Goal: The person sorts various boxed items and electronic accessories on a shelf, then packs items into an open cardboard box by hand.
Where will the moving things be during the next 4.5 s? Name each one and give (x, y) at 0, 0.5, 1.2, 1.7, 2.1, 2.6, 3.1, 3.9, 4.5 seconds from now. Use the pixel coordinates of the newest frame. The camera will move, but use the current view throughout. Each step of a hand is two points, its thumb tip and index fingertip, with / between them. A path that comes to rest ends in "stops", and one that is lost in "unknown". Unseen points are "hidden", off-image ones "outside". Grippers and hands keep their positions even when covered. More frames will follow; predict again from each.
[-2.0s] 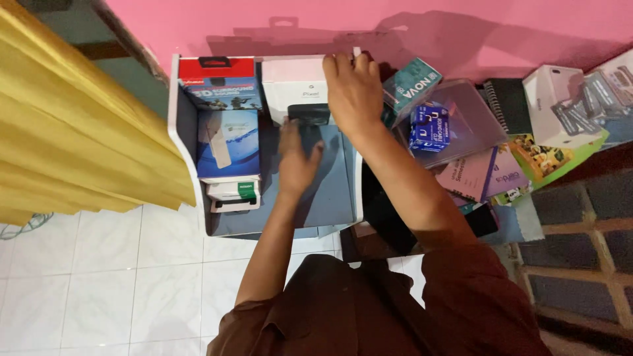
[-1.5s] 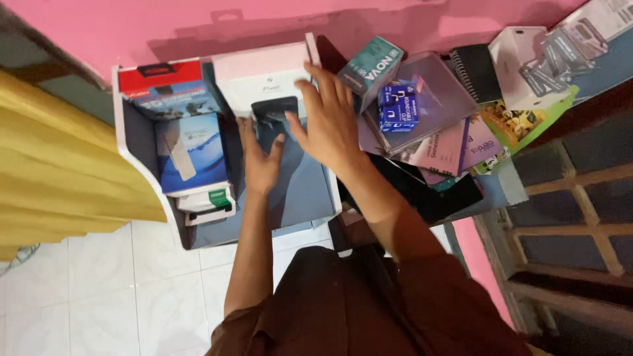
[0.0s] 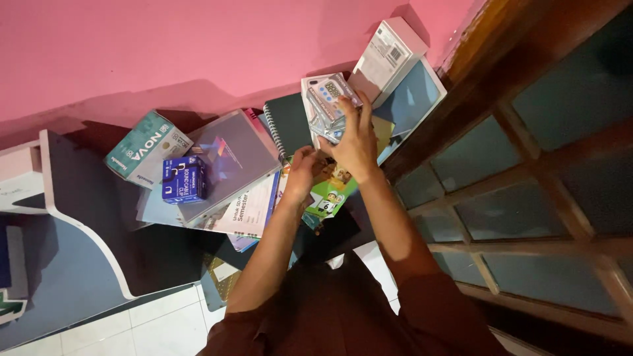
white iPhone box: (322, 114) (327, 116) (197, 186) (46, 290) (53, 270) (63, 241) stops
bundle of plastic-wrapped gadgets: (331, 106) (386, 104) (303, 110) stops
white and purple Redmi phone box: (388, 61) (388, 61) (388, 61) (388, 61) (388, 61) (388, 61) (388, 61) (381, 56) (214, 179)
left hand: (314, 154)/(318, 148) (320, 143)/(310, 142) (190, 242)/(186, 223) (45, 355)/(44, 334) (48, 319)/(47, 304) (52, 286)/(27, 278) (164, 280)/(161, 271) (339, 195)/(334, 179) (152, 295)/(126, 247)
right hand: (322, 140)/(343, 97) (365, 130)/(412, 93) (287, 138)/(308, 93) (83, 324)/(47, 278) (70, 319)/(41, 297) (82, 302)/(77, 277) (257, 203)/(264, 181) (365, 81)/(393, 67) (219, 180)/(228, 143)

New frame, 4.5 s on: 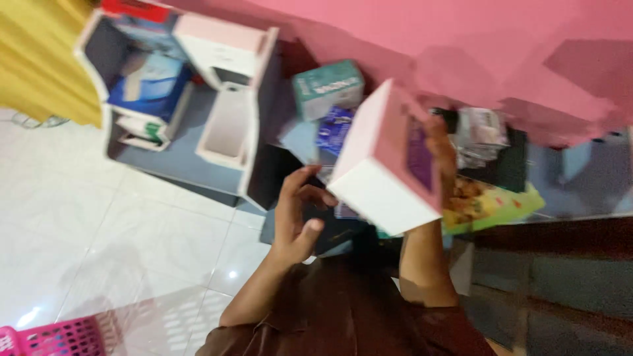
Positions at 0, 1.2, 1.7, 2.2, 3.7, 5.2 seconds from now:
white and purple Redmi phone box: (388, 158) (164, 170) (172, 169) (168, 169) (190, 110) (190, 110)
teal NOVA box: (328, 89) (328, 89) (328, 89) (328, 89) (328, 89) (288, 134)
left hand: (320, 224)/(307, 170) (132, 206)/(146, 175) (139, 191)/(146, 169) (159, 121)/(158, 114) (211, 174)/(212, 166) (296, 169)/(239, 142)
right hand: (392, 161)/(432, 139) (159, 221)/(153, 170) (163, 210)/(159, 173) (158, 211)/(161, 174) (242, 170)/(245, 152) (381, 177)/(391, 154)

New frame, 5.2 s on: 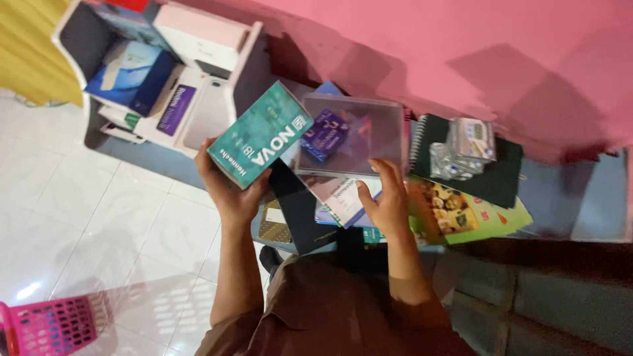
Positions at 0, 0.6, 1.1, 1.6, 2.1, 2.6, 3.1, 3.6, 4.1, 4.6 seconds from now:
teal NOVA box: (260, 134) (137, 159) (95, 112) (155, 119) (198, 120) (205, 114) (203, 107) stops
left hand: (268, 171)/(207, 141) (129, 184)/(91, 164) (103, 144)/(32, 129) (161, 159)/(99, 125) (184, 159)/(147, 113) (182, 151)/(178, 131) (183, 152)/(179, 133) (200, 154)/(165, 124) (218, 144)/(177, 112) (242, 227)/(223, 207)
right hand: (358, 183)/(370, 160) (206, 189)/(201, 161) (132, 177)/(128, 147) (151, 165)/(156, 127) (195, 165)/(198, 132) (193, 150)/(185, 131) (192, 149)/(186, 123) (242, 180)/(247, 159) (284, 194)/(292, 174) (264, 218)/(260, 201)

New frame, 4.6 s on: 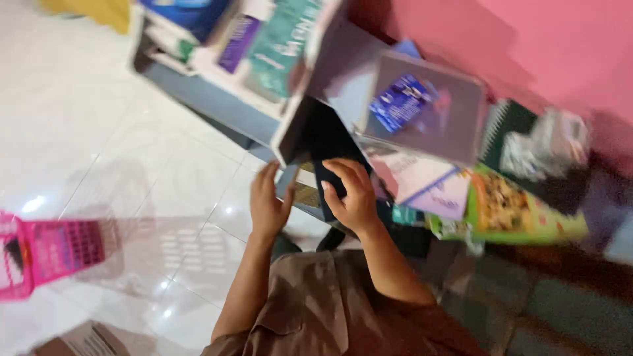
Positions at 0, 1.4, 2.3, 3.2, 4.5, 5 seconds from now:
left hand: (292, 182)/(276, 159) outside outside outside outside outside
right hand: (326, 179)/(328, 160) outside outside outside outside outside

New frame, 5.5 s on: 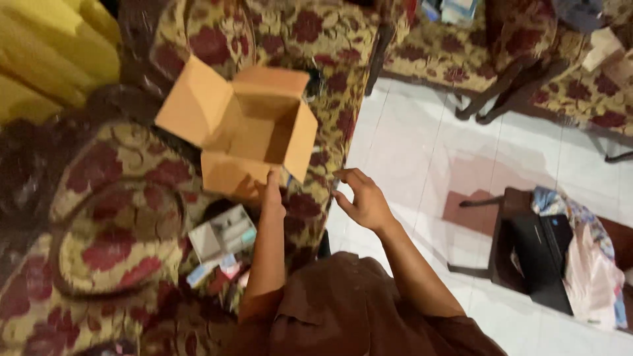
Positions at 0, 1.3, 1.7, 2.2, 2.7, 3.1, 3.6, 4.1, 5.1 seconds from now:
empty open cardboard box: (251, 131) (447, 171) outside outside outside outside outside outside outside
left hand: (271, 168)/(256, 182) (384, 181)/(389, 170) (490, 317)/(501, 299) outside outside outside outside outside outside
right hand: (334, 193)/(335, 175) (490, 220)/(536, 229) outside outside outside outside outside outside outside

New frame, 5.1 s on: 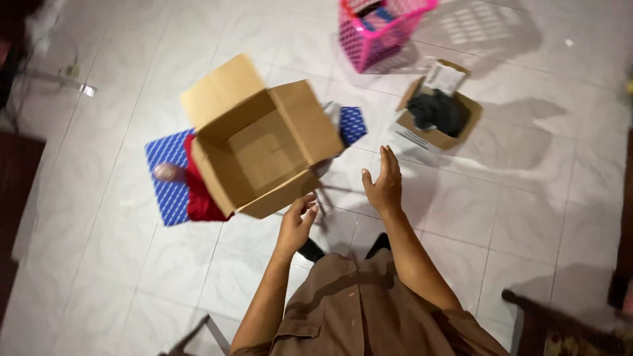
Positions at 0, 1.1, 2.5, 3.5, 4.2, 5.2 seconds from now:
left hand: (316, 208)/(315, 197) (596, 146)/(588, 136) outside outside outside outside
right hand: (365, 172)/(382, 147) outside outside outside outside outside

